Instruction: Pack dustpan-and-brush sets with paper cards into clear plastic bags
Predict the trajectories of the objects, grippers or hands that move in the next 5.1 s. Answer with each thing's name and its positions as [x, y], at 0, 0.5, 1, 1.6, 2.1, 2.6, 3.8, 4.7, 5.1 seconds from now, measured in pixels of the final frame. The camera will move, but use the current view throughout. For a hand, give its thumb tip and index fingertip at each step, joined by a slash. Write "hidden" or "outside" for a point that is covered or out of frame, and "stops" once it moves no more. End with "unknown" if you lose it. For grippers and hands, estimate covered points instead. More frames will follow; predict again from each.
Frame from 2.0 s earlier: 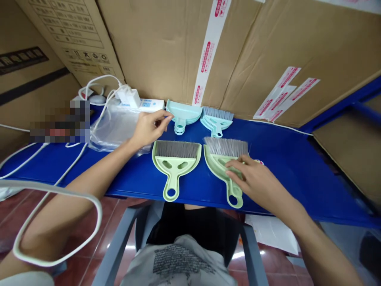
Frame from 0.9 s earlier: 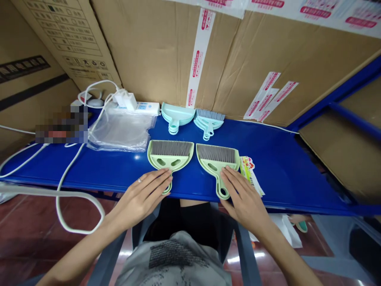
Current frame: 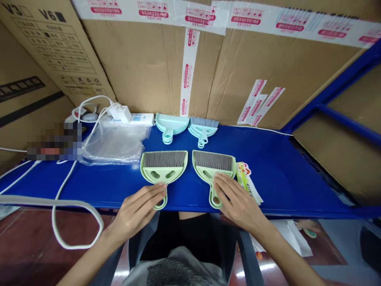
yellow-green paper card: hidden hidden hidden hidden hidden hidden [236, 168] [166, 153] [168, 153]
yellow-green paper card: hidden hidden hidden hidden hidden [244, 176] [243, 161] [213, 160] [210, 155]
left hand: [155, 202]/[167, 193] [148, 196]/[165, 188] [162, 207]/[159, 198] [161, 200]/[162, 199] [159, 171]/[157, 156] [222, 99]/[225, 103] [166, 126]/[167, 126] [163, 156]/[170, 146] [167, 159]/[175, 153]
right hand: [220, 193]/[212, 184] [217, 191]/[212, 187] [217, 196]/[214, 190] [212, 202]/[216, 204] [242, 167]/[245, 163] [237, 168]/[240, 154] [233, 146]/[236, 147] [218, 150]/[218, 150] [211, 160]/[206, 153]

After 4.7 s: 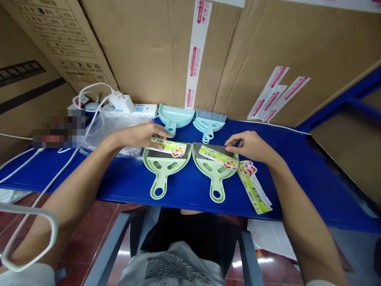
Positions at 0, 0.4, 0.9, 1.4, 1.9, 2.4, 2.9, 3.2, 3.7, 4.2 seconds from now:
left hand: [164, 150]/[173, 140] [169, 154]/[177, 147] [176, 153]/[180, 147] [175, 152]/[180, 147] [174, 152]/[179, 147] [173, 143]/[176, 141] [171, 147]/[175, 143] [170, 153]/[177, 148] [171, 153]/[177, 148] [160, 118]/[157, 122]
right hand: [225, 146]/[225, 147] [216, 157]/[211, 149] [214, 155]/[207, 151] [216, 146]/[211, 142] [212, 156]/[207, 149] [222, 140]/[216, 140] [220, 146]/[218, 145] [217, 157]/[212, 148] [217, 158]/[209, 148] [244, 127]/[244, 125]

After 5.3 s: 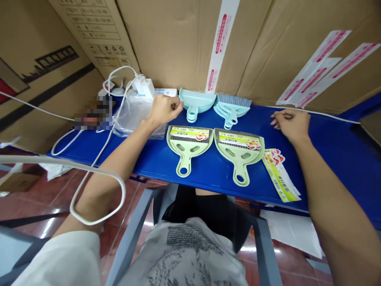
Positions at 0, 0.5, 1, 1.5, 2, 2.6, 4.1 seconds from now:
green dustpan and brush set: [189, 146] [189, 146] [189, 146] [189, 146] [189, 146] [186, 148] [209, 144]
yellow-green paper card: [190, 134] [190, 134] [190, 134] [190, 134] [190, 134] [190, 134] [218, 128]
left hand: [180, 105]/[171, 113] [182, 108]/[172, 115] [183, 106]/[178, 112] [185, 103]/[180, 110] [185, 104]/[179, 113] [185, 104]/[179, 113] [206, 132]/[211, 122]
right hand: [274, 116]/[270, 118] [261, 115]/[259, 123] [258, 117]/[257, 124] [245, 122]/[244, 130] [183, 192]/[181, 172] [180, 182]/[176, 181] [264, 96]/[259, 106]

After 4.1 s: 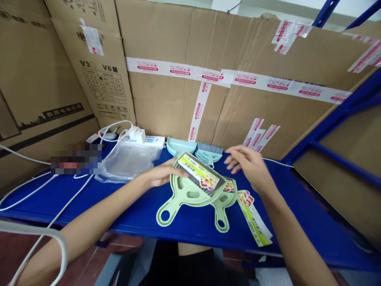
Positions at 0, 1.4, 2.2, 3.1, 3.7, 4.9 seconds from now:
green dustpan and brush set: [192, 188] [205, 155] [208, 150] [199, 152] stops
yellow-green paper card: [198, 173] [221, 156] [223, 153] [217, 154] [203, 150] [212, 155]
clear plastic bag: hidden [136, 161] [135, 144] [169, 189] [167, 187] [170, 190]
left hand: [189, 178]/[193, 168] [148, 160]/[132, 153] [138, 137]/[142, 134] [184, 156]/[180, 167] [180, 151]/[179, 159] [177, 156]/[180, 162]
right hand: [226, 155]/[225, 160] [218, 142]/[220, 148] [218, 141]/[226, 140] [215, 148]/[214, 144] [210, 159]/[207, 141] [213, 155]/[210, 147]

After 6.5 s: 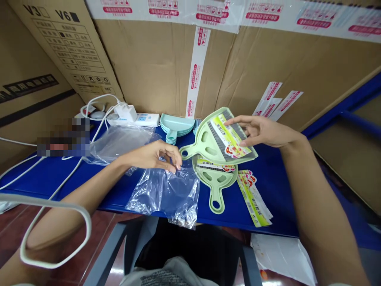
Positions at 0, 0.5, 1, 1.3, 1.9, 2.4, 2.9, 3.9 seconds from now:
green dustpan and brush set: [215, 142] [196, 161] [181, 175] [164, 191] [177, 125] [183, 129] [186, 132] [190, 128]
yellow-green paper card: [230, 137] [205, 153] [194, 166] [177, 183] [193, 126] [197, 129] [201, 131] [207, 130]
clear plastic bag: [166, 193] [154, 207] [157, 207] [146, 211] [160, 125] [172, 129] [181, 135] [201, 129]
left hand: [177, 171]/[181, 167] [175, 180]/[181, 178] [180, 176]/[184, 174] [175, 172]/[179, 170] [113, 88]/[127, 98] [161, 119]/[165, 120] [160, 121]/[168, 123] [159, 119]/[174, 127]
right hand: [240, 145]/[225, 124] [217, 161]/[199, 141] [206, 174]/[187, 154] [186, 191]/[171, 167] [198, 144]/[200, 118] [201, 144]/[202, 119] [203, 137]/[207, 117] [218, 122]/[227, 110]

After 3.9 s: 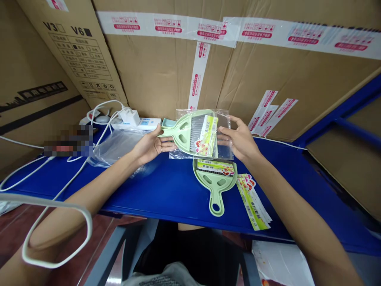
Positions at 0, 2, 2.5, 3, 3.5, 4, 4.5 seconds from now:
green dustpan and brush set: [190, 133] [249, 146] [238, 146] stops
green dustpan and brush set: [215, 177] [215, 177] [215, 177] [215, 177] [215, 177] [205, 179] [194, 165]
yellow-green paper card: [207, 135] [247, 139] [237, 141] stops
yellow-green paper card: [215, 167] [215, 167] [215, 167] [215, 167] [215, 167] [209, 170] [202, 159]
clear plastic bag: [201, 134] [248, 146] [236, 145] stops
left hand: [161, 125]/[175, 132] [175, 134]/[189, 144] [174, 133]/[187, 143] [174, 133]/[187, 143] [186, 151]/[188, 153] [188, 161]/[189, 162] [190, 165]/[193, 156]
right hand: [217, 128]/[226, 117] [244, 140]/[240, 137] [258, 156]/[258, 144] [244, 158]/[243, 145] [235, 182]/[221, 147] [217, 200]/[204, 154] [199, 184]/[210, 143]

